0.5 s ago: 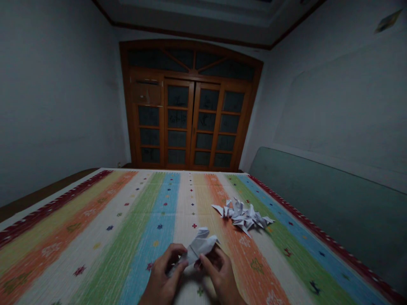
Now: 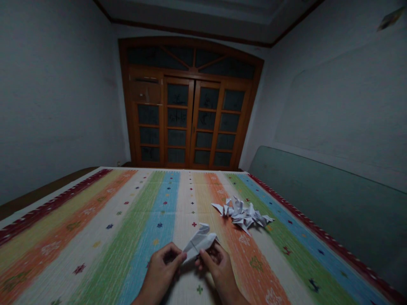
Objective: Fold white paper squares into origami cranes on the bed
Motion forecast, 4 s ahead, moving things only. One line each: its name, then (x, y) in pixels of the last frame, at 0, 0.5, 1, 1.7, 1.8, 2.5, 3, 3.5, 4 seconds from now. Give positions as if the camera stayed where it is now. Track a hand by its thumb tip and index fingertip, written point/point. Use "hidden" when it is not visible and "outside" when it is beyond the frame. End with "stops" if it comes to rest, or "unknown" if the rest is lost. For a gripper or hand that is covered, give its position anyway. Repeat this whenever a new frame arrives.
white origami paper: (199, 243) (198, 249) (195, 250) (192, 260) (192, 260) (193, 265) (193, 266) (190, 264) (192, 259)
left hand: (190, 250)/(182, 263) (195, 263)/(193, 261) (198, 266)/(197, 257) (197, 258)/(191, 242) (196, 257)/(190, 244) (190, 258)/(192, 249) (189, 256)/(190, 258) (186, 253)/(186, 254) (187, 254)/(186, 259)
right hand: (200, 249)/(198, 247) (207, 242)/(199, 251) (198, 260)/(199, 240) (194, 259)/(196, 247) (193, 260)/(194, 250) (197, 254)/(198, 255) (199, 262)/(198, 253) (195, 258)/(196, 252) (195, 254)/(198, 251)

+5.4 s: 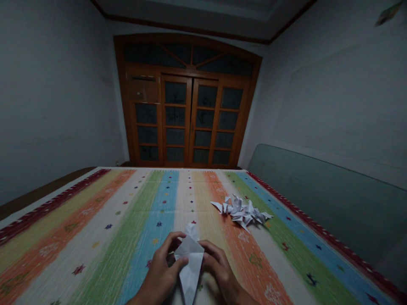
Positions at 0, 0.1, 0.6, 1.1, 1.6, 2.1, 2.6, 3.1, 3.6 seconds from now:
white origami paper: (190, 260) (191, 258) (192, 260) (191, 255) (199, 242) (194, 239) (187, 244) (194, 260) (188, 265)
left hand: (188, 257)/(187, 243) (188, 257)/(187, 253) (183, 260)/(188, 266) (186, 246)/(188, 243) (191, 257)/(188, 256) (181, 253)/(181, 256) (175, 264)/(187, 260) (188, 287)/(199, 278) (184, 258)/(186, 238)
right hand: (200, 255)/(193, 250) (198, 259)/(193, 253) (194, 261)/(191, 264) (196, 252)/(195, 256) (201, 245)/(199, 243) (209, 243)/(208, 230) (208, 244)/(206, 239) (201, 272)/(195, 255) (197, 265)/(195, 261)

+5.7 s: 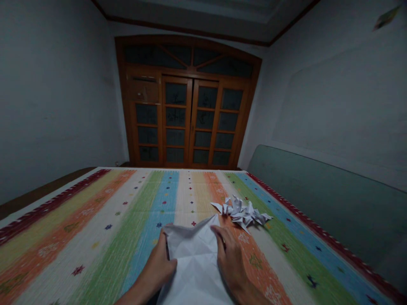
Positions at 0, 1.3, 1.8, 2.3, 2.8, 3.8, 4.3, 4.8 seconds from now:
white origami paper: (194, 263) (192, 259) (181, 249) (171, 241) stops
white origami paper: (244, 218) (244, 218) (245, 217) (240, 220) (219, 233) (185, 252) (187, 251) (192, 255)
left hand: (178, 257)/(173, 226) (188, 280)/(196, 249) unknown
right hand: (218, 235)/(210, 229) (226, 225)/(219, 218) (239, 218)/(233, 217) (241, 216)/(234, 213) (224, 227)/(220, 229) (195, 272)/(191, 245) (191, 262)/(192, 254) (196, 252)/(199, 261)

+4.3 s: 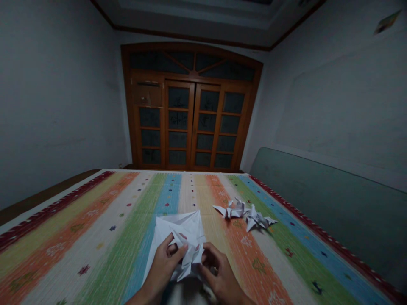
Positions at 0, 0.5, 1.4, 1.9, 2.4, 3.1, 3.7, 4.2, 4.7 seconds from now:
white origami paper: (190, 252) (195, 257) (199, 253) (199, 258) (199, 256) (199, 258) (197, 260) stops
left hand: (192, 245)/(187, 241) (185, 247)/(187, 239) (197, 269)/(197, 265) (197, 257)/(199, 254) (200, 261)/(197, 265) (200, 260)/(193, 264) (196, 270)/(193, 255) (198, 270)/(201, 266) (197, 262)/(193, 262)
right hand: (194, 264)/(194, 256) (198, 254)/(201, 263) (198, 263)/(194, 263) (202, 252)/(195, 261) (199, 263)/(196, 250) (195, 259)/(196, 262) (197, 260)/(192, 266) (201, 262)/(191, 260) (201, 257)/(190, 249)

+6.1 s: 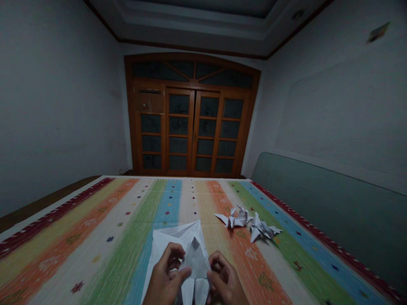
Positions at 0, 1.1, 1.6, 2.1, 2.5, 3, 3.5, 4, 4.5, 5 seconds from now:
white origami paper: (195, 271) (196, 273) (196, 275) (198, 277) (196, 283) (200, 268) (194, 277) (194, 277) (197, 273) (200, 275)
left hand: (191, 270)/(184, 258) (196, 279)/(192, 269) (189, 277)/(194, 274) (188, 276)/(198, 280) (190, 274)/(196, 271) (191, 276)/(197, 253) (189, 276)/(196, 257) (193, 279)/(198, 264) (191, 282)/(193, 253) (188, 254)/(190, 252)
right hand: (208, 270)/(209, 271) (209, 264)/(205, 250) (204, 280)/(204, 249) (200, 283)/(195, 273) (202, 280)/(199, 286) (209, 261)/(205, 248) (201, 287)/(194, 258) (198, 273)/(199, 284) (211, 263)/(208, 273) (212, 255)/(208, 258)

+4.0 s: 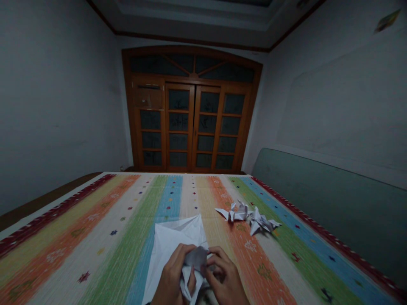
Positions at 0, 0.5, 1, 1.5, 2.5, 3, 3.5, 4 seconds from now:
white origami paper: (195, 268) (199, 264) (202, 265) (206, 267) (185, 257) stops
left hand: (194, 269)/(200, 255) (193, 272)/(194, 245) (189, 246)/(192, 244) (191, 262)/(199, 260) (166, 231)/(163, 218) (179, 251)/(183, 241) (190, 273)/(194, 244) (190, 273)/(194, 244)
right hand: (199, 264)/(200, 274) (212, 254)/(209, 263) (213, 247)/(209, 250) (210, 262)/(211, 251) (209, 251)/(211, 247) (208, 270)/(200, 264) (199, 282)/(193, 254) (223, 234)/(219, 228)

